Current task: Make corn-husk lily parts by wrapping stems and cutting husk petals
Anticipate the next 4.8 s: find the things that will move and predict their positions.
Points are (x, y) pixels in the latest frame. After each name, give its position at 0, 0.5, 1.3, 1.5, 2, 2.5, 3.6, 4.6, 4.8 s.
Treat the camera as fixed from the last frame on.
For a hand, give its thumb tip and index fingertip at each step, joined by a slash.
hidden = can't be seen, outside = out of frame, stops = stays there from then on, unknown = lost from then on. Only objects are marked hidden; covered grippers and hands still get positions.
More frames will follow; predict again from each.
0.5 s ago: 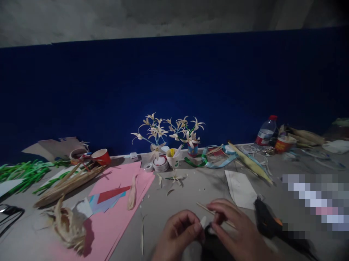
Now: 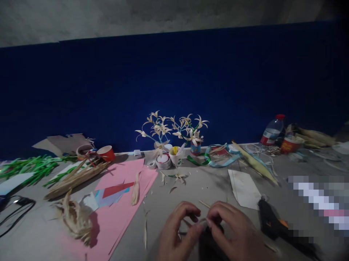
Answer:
small corn-husk petal: (203, 223) (204, 229) (180, 222) (207, 219) (179, 228) (209, 225) (205, 227) (203, 226) (205, 225)
left hand: (201, 223)/(201, 218) (197, 229)/(202, 234) (185, 216)/(190, 221) (200, 222)/(203, 224) (188, 217)/(191, 229) (200, 223)/(207, 232) (194, 227)/(201, 238) (192, 226)/(198, 238) (194, 228)/(201, 239)
right hand: (211, 219)/(211, 227) (209, 225)/(209, 237) (219, 218)/(221, 230) (216, 218)/(218, 229) (220, 216)/(221, 225) (214, 222)/(212, 230) (218, 223)/(213, 223) (221, 220)/(219, 226) (215, 225)/(211, 233)

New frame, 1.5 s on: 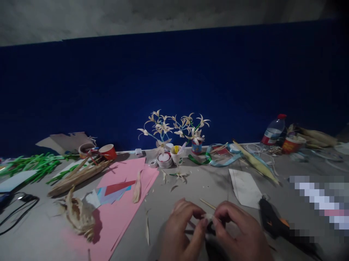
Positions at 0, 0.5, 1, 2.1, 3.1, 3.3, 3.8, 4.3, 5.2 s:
small corn-husk petal: (208, 217) (180, 226) (210, 222) (206, 224) (203, 224) (206, 222) (204, 223) (206, 227) (181, 230)
left hand: (200, 219)/(203, 221) (188, 215)/(191, 226) (201, 220)/(208, 229) (195, 224)/(202, 234) (193, 224)/(199, 234) (195, 225)/(202, 236) (194, 224)/(199, 233) (195, 223)/(198, 235) (186, 221)/(194, 223)
right hand: (216, 216)/(219, 227) (221, 213)/(222, 223) (214, 219)/(213, 227) (219, 220)/(213, 220) (221, 218)/(219, 224) (215, 222)/(212, 230) (212, 222)/(211, 232) (212, 224)/(212, 236) (222, 223)/(221, 232)

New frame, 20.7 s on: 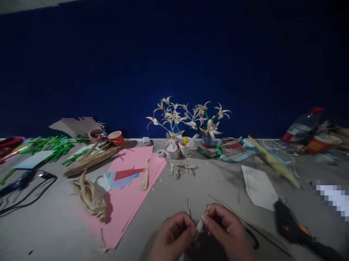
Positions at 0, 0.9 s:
long narrow corn-husk strip: (200, 225) (206, 231)
left hand: (200, 227)/(194, 234) (207, 232)/(203, 244)

